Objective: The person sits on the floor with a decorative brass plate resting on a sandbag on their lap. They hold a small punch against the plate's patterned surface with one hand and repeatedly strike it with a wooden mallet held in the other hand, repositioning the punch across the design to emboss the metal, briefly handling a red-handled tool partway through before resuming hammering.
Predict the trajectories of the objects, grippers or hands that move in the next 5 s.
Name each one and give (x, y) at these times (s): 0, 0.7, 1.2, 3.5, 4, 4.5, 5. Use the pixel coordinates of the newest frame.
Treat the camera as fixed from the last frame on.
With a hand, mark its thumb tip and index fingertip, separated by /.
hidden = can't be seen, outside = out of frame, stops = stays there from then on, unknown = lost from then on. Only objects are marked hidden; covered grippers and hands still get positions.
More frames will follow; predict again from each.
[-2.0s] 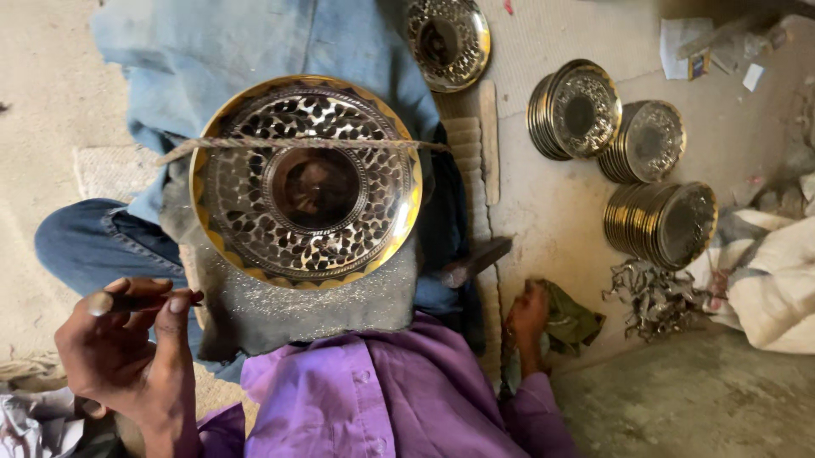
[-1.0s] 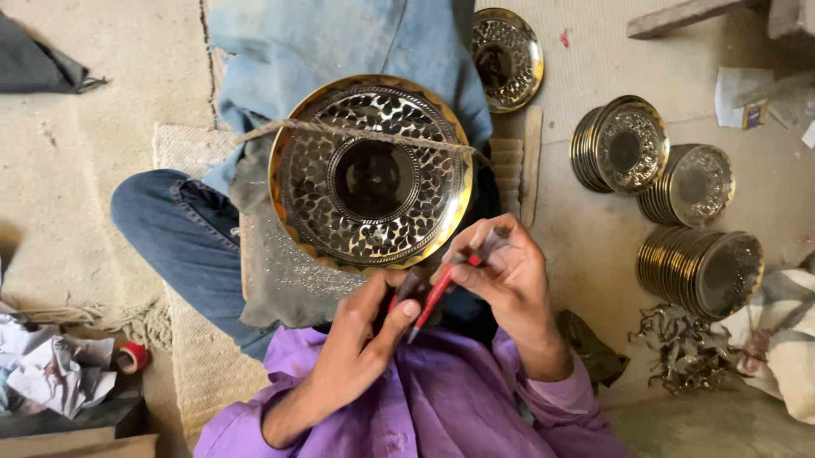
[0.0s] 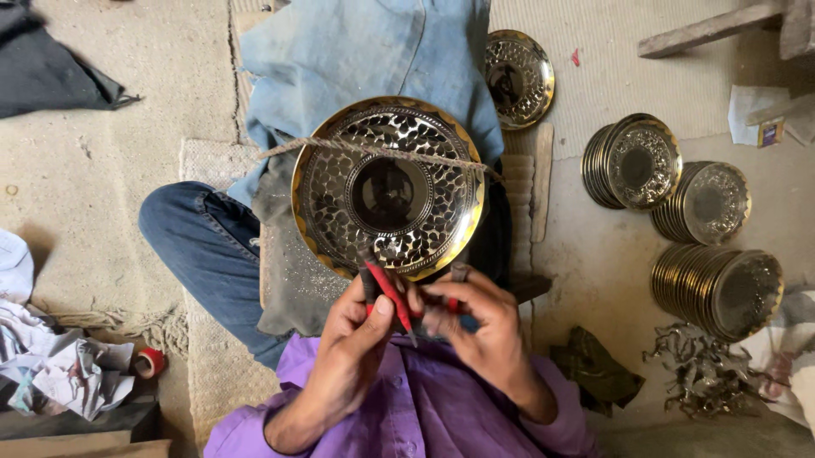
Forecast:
dark wooden mallet: (528, 288) (528, 288) (528, 288) (492, 36) outside (472, 53) (490, 60)
red-handled metal punch: (390, 293) (382, 299) (296, 252) (176, 85) (124, 35) (143, 119) (118, 140)
dark red-handled metal punch: (369, 289) (372, 295) (553, 289) (533, 226) stops
red-handled metal punch: (455, 295) (441, 296) (533, 309) (540, 235) stops
left hand: (386, 300)/(404, 294) (379, 308)/(398, 293) (267, 263)/(280, 249) (162, 71)/(142, 105) (118, 31)/(104, 65) (127, 79)/(117, 107) (99, 106)/(96, 133)
right hand: (429, 315)/(429, 291) (408, 310)/(424, 285) (542, 284)/(536, 273) (471, 36)/(484, 43) (432, 40)/(462, 22) (433, 105)/(483, 49) (416, 132)/(449, 77)

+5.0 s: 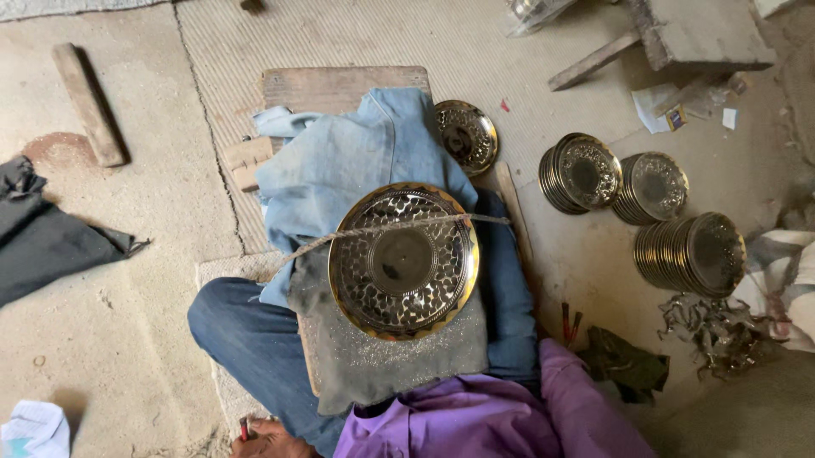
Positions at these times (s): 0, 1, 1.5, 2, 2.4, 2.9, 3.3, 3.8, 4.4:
dark wooden mallet: (535, 217) (561, 216) (622, 210) (573, 281) stops
red-handled metal punch: (243, 430) (342, 378) (316, 360) (396, 258) (423, 221) (416, 223) (406, 226) (401, 233) (404, 235)
large patterned brass plate: (404, 261) (404, 261) (404, 261) (404, 261) (404, 261) (439, 242) (456, 238) stops
left hand: (221, 405)/(220, 431) (328, 351)/(317, 381) (310, 326)/(319, 333) (410, 251)/(397, 235) (431, 220)/(423, 198) (422, 222)/(417, 204) (413, 222)/(403, 205) (409, 224)/(400, 212) (414, 232)/(402, 225)
right hand: (496, 301)/(513, 247) (555, 244)/(557, 217) (576, 217)/(588, 214) (552, 272)/(559, 255) (569, 260)/(576, 233) (511, 340)/(494, 282) (543, 362)/(508, 314) (622, 163)/(632, 153) (522, 200)/(519, 163)

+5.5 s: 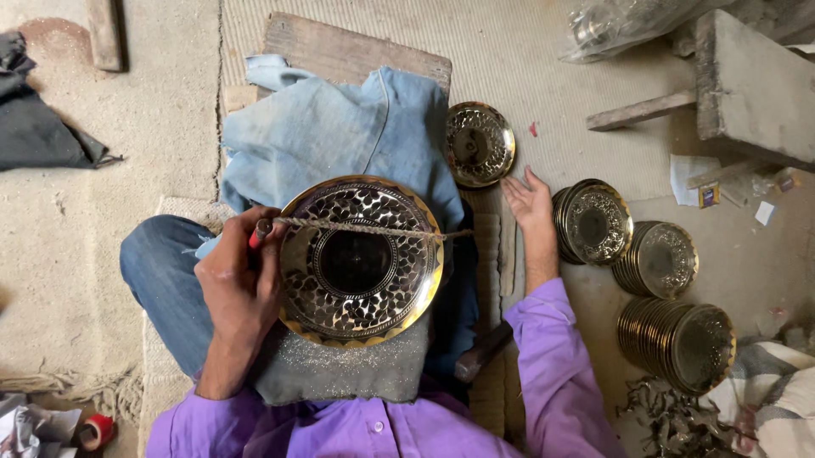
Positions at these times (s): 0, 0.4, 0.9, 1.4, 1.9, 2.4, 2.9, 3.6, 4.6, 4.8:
dark wooden mallet: (484, 350) (484, 350) (484, 350) (484, 350) (484, 350) (484, 350) (484, 350) (484, 357) (521, 295) (536, 301)
red-handled metal punch: (259, 234) (260, 229) (267, 225) (265, 227) (257, 238) (256, 240) (258, 239) (360, 279) (390, 288) (347, 286)
left hand: (273, 225)/(268, 215) (273, 224)/(269, 208) (274, 224)/(272, 205) (271, 227)/(273, 206) (273, 230)/(270, 214) (270, 235)/(267, 222) (271, 233)/(268, 219) (339, 288)/(352, 268) (393, 309)/(395, 280) (376, 295)/(341, 301)
right hand: (526, 135)/(513, 138) (542, 204)/(553, 190) (345, 186)/(342, 94) (443, 217)/(465, 157) outside (420, 262)/(434, 227) (437, 230)/(435, 217) (510, 357)/(483, 322) (488, 338)/(495, 312) (497, 349)/(506, 312)

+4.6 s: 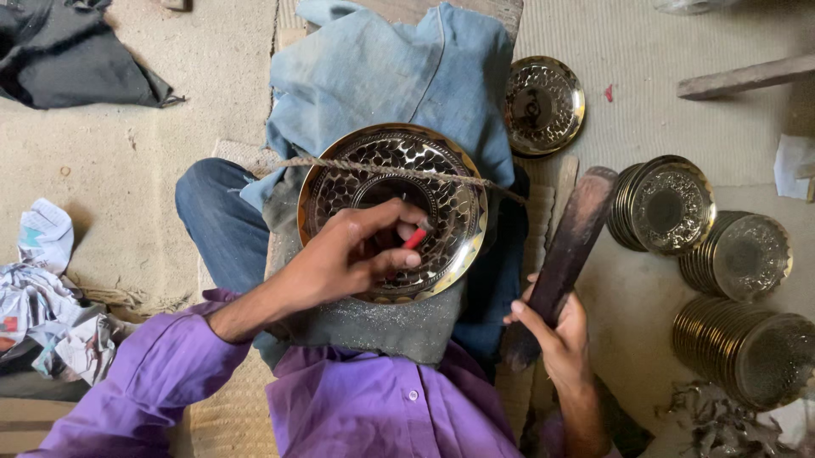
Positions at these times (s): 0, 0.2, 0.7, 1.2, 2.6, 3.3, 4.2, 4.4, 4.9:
dark wooden mallet: (562, 265) (578, 270) (629, 259) (576, 263) (642, 208) (494, 211) (458, 229) (459, 227) (511, 204)
red-handled metal punch: (415, 237) (371, 230) (389, 210) (406, 233) (410, 252) (405, 245) stops
left hand: (416, 259)/(422, 229) (400, 243)/(364, 246) (402, 258)/(407, 221) (406, 266)/(409, 225) (384, 270)/(422, 232) (377, 263)/(410, 227) (395, 264)/(412, 224) (395, 265)/(412, 225) (387, 264)/(405, 228)
right hand: (519, 308)/(531, 281) (526, 319)/(543, 282) (577, 354)/(576, 294) (528, 331)/(547, 285) (555, 286)/(631, 234) (496, 291)/(514, 213) (511, 289)/(503, 229) (514, 291)/(502, 228) (505, 291)/(525, 216)

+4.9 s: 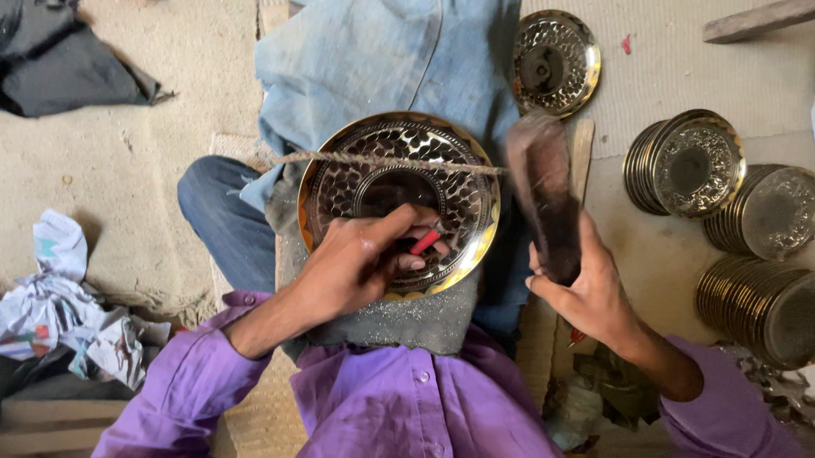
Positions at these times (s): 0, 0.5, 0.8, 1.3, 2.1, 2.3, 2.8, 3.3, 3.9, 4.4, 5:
dark wooden mallet: (545, 197) (565, 228) (563, 207) (565, 159) (462, 207) (477, 190) (479, 189) (506, 178) (593, 221) (632, 183) (562, 144)
red-handled metal punch: (427, 240) (398, 227) (400, 229) (404, 231) (400, 229) (403, 227) (404, 228) (407, 227) (394, 221) (423, 230) (413, 226)
left hand: (411, 261)/(428, 223) (398, 249)/(399, 206) (395, 251)/(400, 208) (390, 256)/(401, 221) (394, 248)/(399, 212) (392, 247)/(399, 213) (392, 250)/(401, 212) (392, 249)/(403, 211) (401, 240)/(393, 198) (411, 246)/(423, 213) (414, 246)/(413, 212)
right hand: (531, 275)/(550, 197) (515, 267)/(550, 235) (511, 262)/(544, 230) (520, 248)/(533, 217) (516, 255)/(515, 175) (517, 258)/(518, 170) (524, 255)/(508, 189) (519, 258)/(524, 168) (511, 251)/(549, 226) (552, 246)/(613, 210) (530, 236)/(548, 197)

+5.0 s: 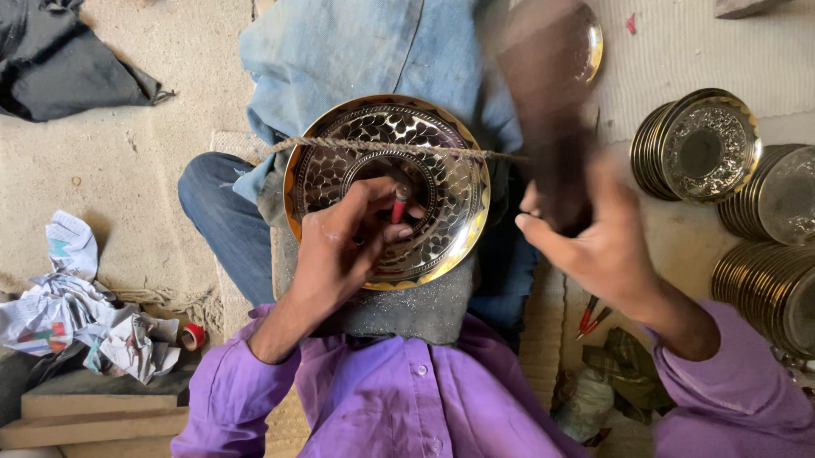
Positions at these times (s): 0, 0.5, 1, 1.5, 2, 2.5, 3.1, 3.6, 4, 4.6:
dark wooden mallet: (550, 114) (453, 178) (485, 138) (480, 147) (550, 148) (571, 178) (501, 185) (529, 143) (515, 169) (490, 190)
red-handled metal punch: (399, 207) (398, 208) (400, 205) (401, 205) (399, 202) (430, 213) stops
left hand: (401, 228)/(398, 192) (395, 224)/(398, 188) (390, 223)/(397, 186) (391, 222)/(396, 185) (401, 222)/(400, 182) (422, 235)/(432, 193) (422, 235)/(434, 196) (413, 236)/(427, 198) (415, 231)/(424, 194) (414, 227)/(429, 187)
right hand: (521, 215)/(536, 171) (525, 213)/(491, 144) (518, 217)/(514, 121) (524, 220)/(513, 117) (516, 227)/(560, 151) (541, 231)/(578, 197) (544, 236)/(551, 159) (540, 227)/(547, 181) (546, 226)/(543, 146) (559, 220)/(526, 153)

